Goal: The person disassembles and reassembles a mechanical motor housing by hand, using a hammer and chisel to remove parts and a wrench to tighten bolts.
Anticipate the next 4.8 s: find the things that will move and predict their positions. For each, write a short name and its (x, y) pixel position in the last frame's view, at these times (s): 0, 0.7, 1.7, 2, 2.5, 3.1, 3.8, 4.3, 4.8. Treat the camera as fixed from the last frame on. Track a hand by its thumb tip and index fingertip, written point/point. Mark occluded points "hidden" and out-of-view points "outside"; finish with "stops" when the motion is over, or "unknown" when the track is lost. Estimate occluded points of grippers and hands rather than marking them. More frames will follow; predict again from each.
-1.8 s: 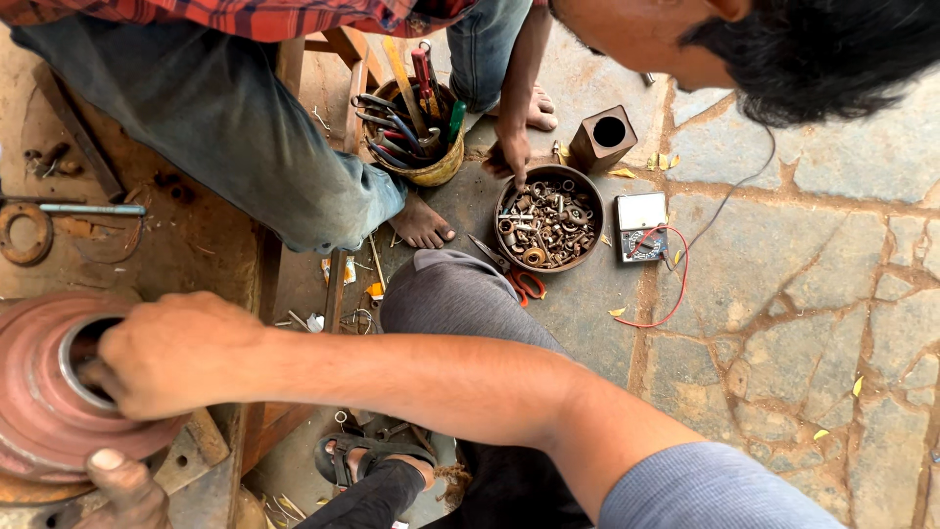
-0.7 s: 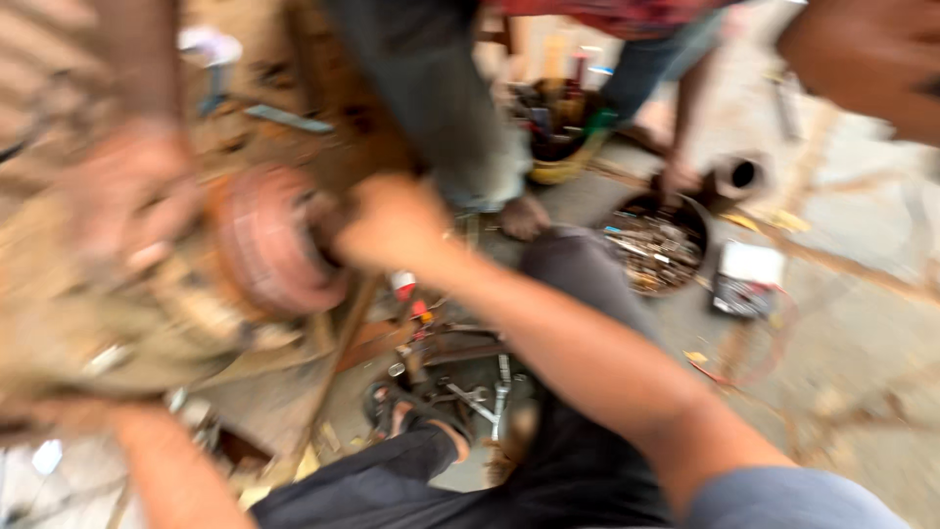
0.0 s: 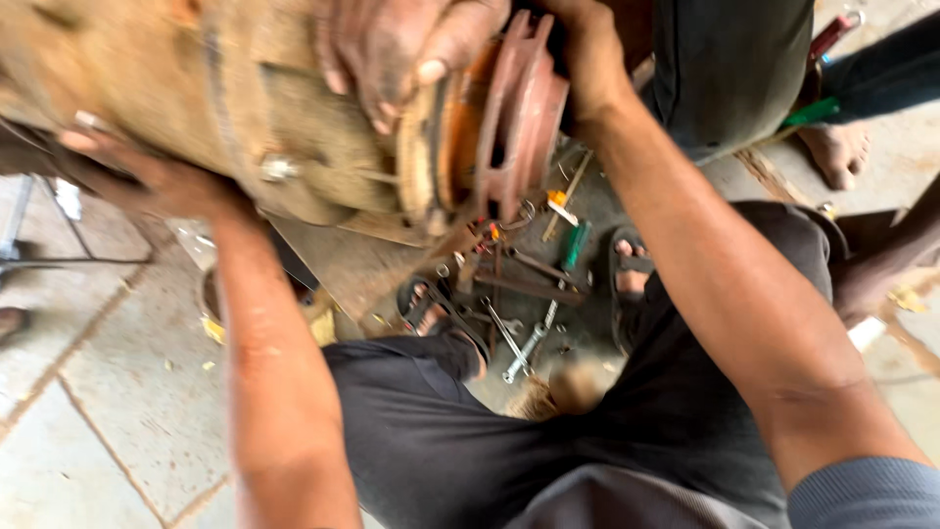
rusty pump motor housing with impeller: (250, 96) (145, 111) stops
heavy hammer with wooden handle: (573, 385) (573, 385) (605, 355) (567, 320) hidden hidden hidden hidden outside
flat steel chisel: hidden hidden hidden hidden outside outside outside (589, 407) (617, 439)
left hand: (143, 128)/(60, 142) (113, 184)/(97, 161) (421, 302)/(422, 275) (576, 176)/(564, 159) outside (644, 19)/(642, 17) (552, 376)/(521, 360) (566, 292)/(530, 304) (550, 298)/(522, 301)
right hand: outside/(510, 4) (543, 273)/(546, 253) (558, 297)/(565, 307) (533, 290)/(527, 298) (509, 246)/(508, 260) (545, 218)/(538, 252) (646, 405)/(652, 388) (647, 508)/(679, 468) (590, 518)/(582, 467)

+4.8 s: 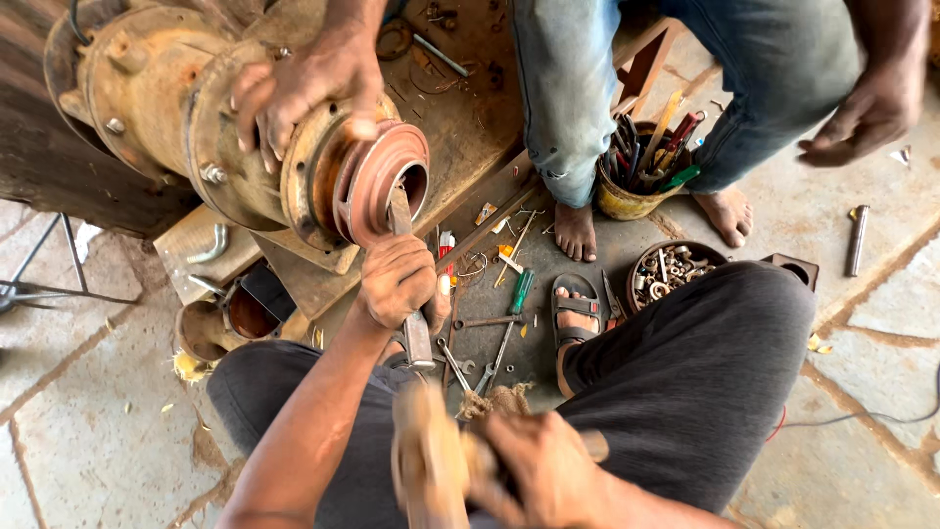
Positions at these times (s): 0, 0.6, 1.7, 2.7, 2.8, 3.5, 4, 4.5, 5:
heavy hammer with wooden handle: (463, 458) (442, 477) (490, 372) (499, 458) (491, 422) (471, 433) (465, 528) (455, 498) (435, 429)
flat steel chisel: (410, 279) (402, 282) (406, 261) (426, 277) (427, 274) (425, 292) (416, 283) (418, 287) (425, 290)
left hand: (442, 283)/(420, 281) (435, 273)/(409, 281) (469, 263)/(442, 270) (471, 295)/(451, 289) (462, 297)/(451, 287) (458, 311)/(446, 295) (456, 297)/(438, 299) (461, 296)/(436, 299) (462, 290)/(435, 294)
right hand: (486, 484)/(481, 439) (466, 491)/(472, 449) (500, 402)/(499, 389) (507, 467)/(523, 422) (497, 452)/(517, 414) (490, 472)/(505, 431) (479, 479)/(488, 444) (466, 504)/(487, 463) (442, 494)/(480, 459)

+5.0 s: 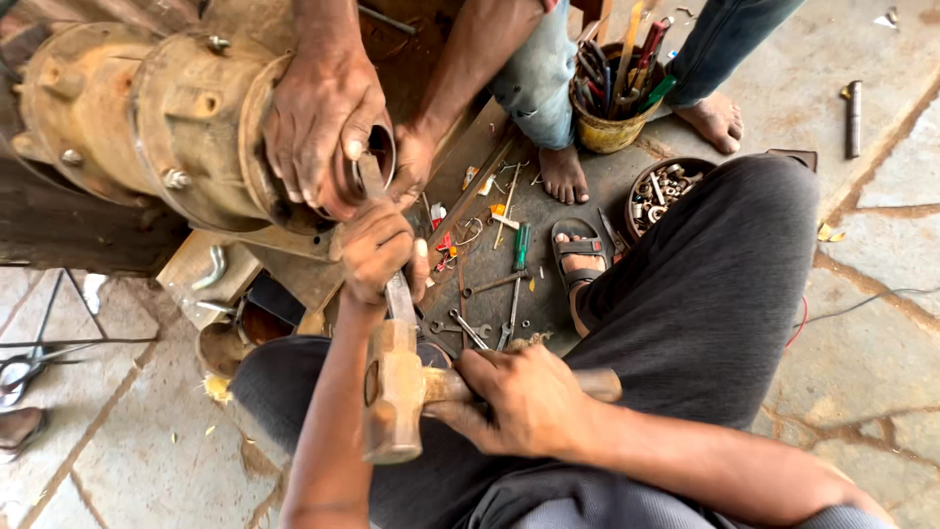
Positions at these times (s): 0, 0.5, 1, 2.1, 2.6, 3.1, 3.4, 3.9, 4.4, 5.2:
heavy hammer with wooden handle: (433, 386) (446, 459) (426, 458) (419, 380) (419, 418) (428, 487) (434, 480) (418, 468) (427, 410) (424, 387)
flat steel chisel: (386, 250) (374, 249) (364, 244) (365, 242) (368, 244) (360, 243) (364, 246) stops
left hand: (423, 242)/(399, 253) (410, 235)/(390, 249) (401, 226)/(387, 242) stops
right hand: (451, 446)/(484, 406) (451, 450)/(477, 417) (444, 461)/(473, 433) (435, 436)/(473, 405) (446, 451)/(466, 422) (445, 466)/(462, 431) (444, 453)/(465, 422) (447, 473)/(466, 436) (465, 454)/(471, 418) (446, 449)/(480, 423)

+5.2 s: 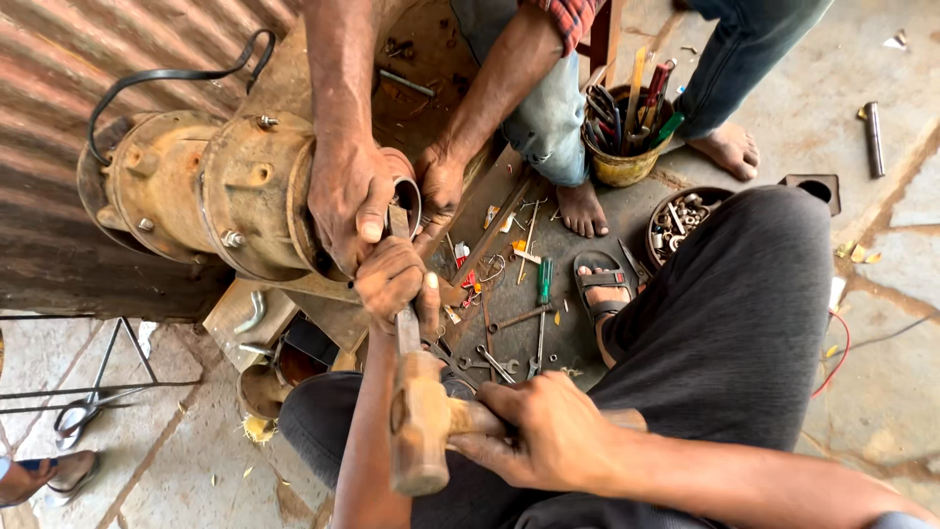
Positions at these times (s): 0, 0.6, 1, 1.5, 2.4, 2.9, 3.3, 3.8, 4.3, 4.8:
heavy hammer with wooden handle: (455, 420) (447, 426) (461, 456) (473, 430) (464, 484) (472, 384) (468, 283) (476, 244) (437, 215) (472, 181)
flat steel chisel: (404, 287) (404, 289) (399, 280) (407, 279) (409, 277) (410, 273) hidden hidden hidden (391, 188)
left hand: (434, 269)/(418, 286) (434, 268)/(415, 290) (436, 271)/(420, 287) (435, 253)/(422, 271) (436, 255)/(427, 260) (447, 248)/(420, 262) (456, 208)/(440, 203) (421, 197)/(414, 181) (422, 195)/(416, 174) (425, 203)/(423, 173)
right hand: (479, 481)/(510, 455) (472, 475)/(501, 447) (475, 486)/(514, 450) (506, 462)/(512, 436) (491, 466)/(503, 445) (502, 412)/(515, 389) (501, 322)/(521, 316) (487, 268)/(509, 269) (472, 246)/(510, 254) (488, 224)/(522, 242)

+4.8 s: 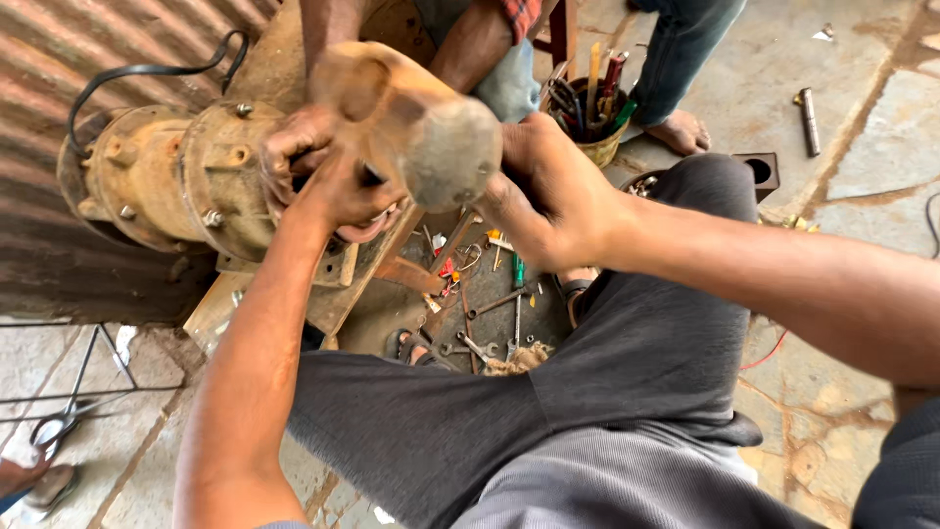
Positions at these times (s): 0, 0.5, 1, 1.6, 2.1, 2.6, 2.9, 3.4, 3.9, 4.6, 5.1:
heavy hammer with wooden handle: (433, 140) (430, 181) (422, 136) (440, 165) (472, 150) (440, 155) (462, 148) (460, 157) (619, 121) (549, 110) (548, 197)
flat steel chisel: (367, 175) hidden hidden (375, 169) (403, 164) (391, 167) (402, 167) (393, 167) (397, 161) (398, 162) (404, 262)
left hand: (400, 187)/(397, 160) (405, 196)/(403, 182) (409, 184)/(405, 162) (406, 189)/(391, 190) (428, 174)/(407, 179) (409, 175)/(407, 174) (418, 182)/(407, 192) (411, 183)/(399, 195) (408, 183)/(401, 194) (410, 185)/(401, 197) (423, 246)/(413, 254)
right hand: (449, 174)/(484, 198) (457, 211)/(491, 228) (452, 174)/(484, 207) (445, 183)/(485, 216) (490, 184)/(484, 202) (466, 194)/(490, 214) (492, 180)/(512, 209) (483, 193)/(511, 214) (514, 171)/(522, 181) (497, 185)/(522, 211) (546, 215)/(522, 241)

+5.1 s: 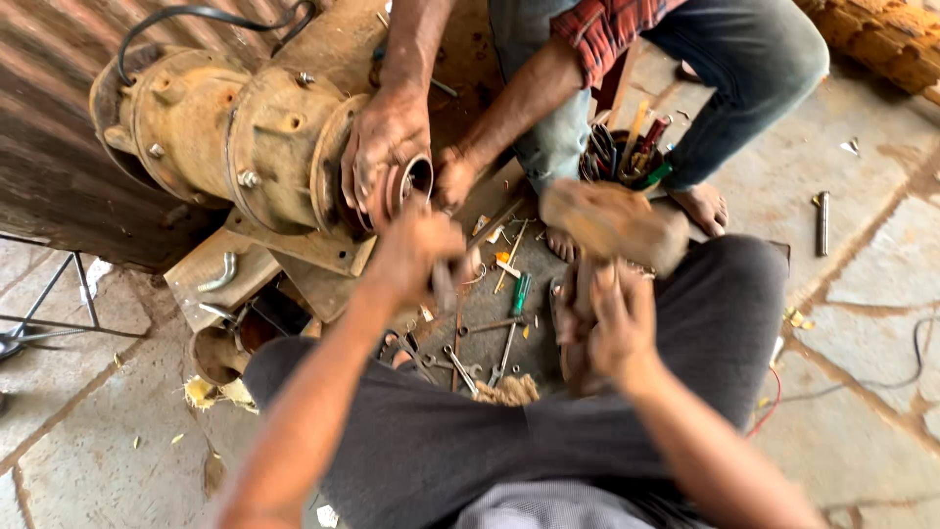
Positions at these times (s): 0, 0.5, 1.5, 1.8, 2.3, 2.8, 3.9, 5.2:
heavy hammer with wooden handle: (605, 250) (550, 322) (534, 358) (534, 351) (524, 373) (527, 372) (528, 372) (156, 240)
flat steel chisel: (438, 272) (463, 313) (501, 304) (500, 306) (508, 302) (503, 287) (514, 302) (345, 286)
left hand: (460, 260)/(449, 266) (490, 283)/(464, 297) (537, 297)/(509, 302) (538, 303)/(512, 307) (526, 282)/(501, 301) (526, 273)/(514, 294) (539, 290)/(535, 295) (317, 284)/(335, 275)
right hand: (601, 267)/(565, 284) (544, 290)/(541, 297) (527, 328)/(508, 333) (531, 323)/(507, 331) (519, 317)/(500, 326) (520, 334)/(504, 337) (527, 300)/(509, 311) (212, 280)/(230, 256)

